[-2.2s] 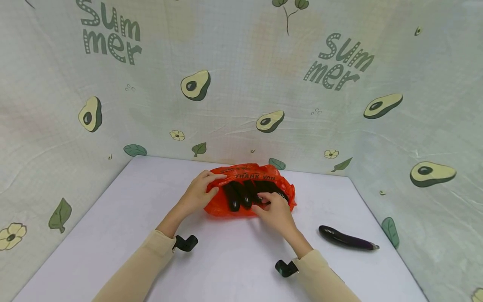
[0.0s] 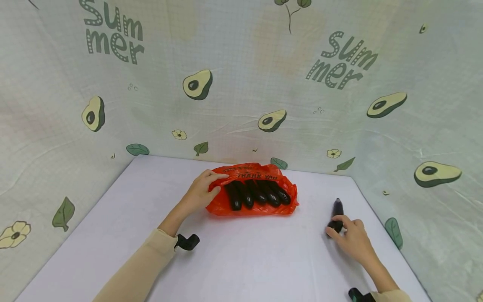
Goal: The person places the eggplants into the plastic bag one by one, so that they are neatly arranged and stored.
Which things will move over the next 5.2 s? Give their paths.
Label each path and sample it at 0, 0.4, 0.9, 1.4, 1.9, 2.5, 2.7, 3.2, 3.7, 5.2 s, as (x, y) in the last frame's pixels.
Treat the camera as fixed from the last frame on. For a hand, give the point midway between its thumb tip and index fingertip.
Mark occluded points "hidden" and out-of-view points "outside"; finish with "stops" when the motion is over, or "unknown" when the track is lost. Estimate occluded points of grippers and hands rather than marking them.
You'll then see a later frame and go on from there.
long dark purple eggplant: (337, 216) (336, 214) (334, 213) (332, 213) (331, 213) (324, 209) (320, 209) (307, 211) (292, 209) (247, 196)
right hand: (334, 227) (340, 225) (341, 222) (342, 223) (341, 222) (335, 219) (330, 218) (315, 220) (299, 218) (248, 201)

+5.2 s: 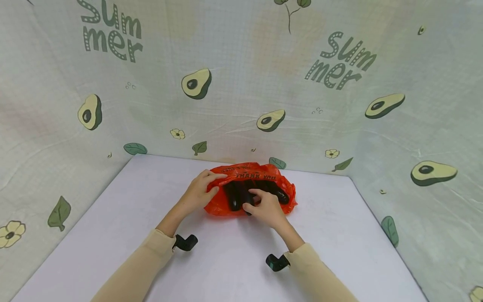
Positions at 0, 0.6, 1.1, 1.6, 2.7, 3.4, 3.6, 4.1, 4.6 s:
long dark purple eggplant: (246, 196) (233, 196) (228, 196) (224, 198) stops
right hand: (247, 201) (234, 200) (230, 201) (229, 204) stops

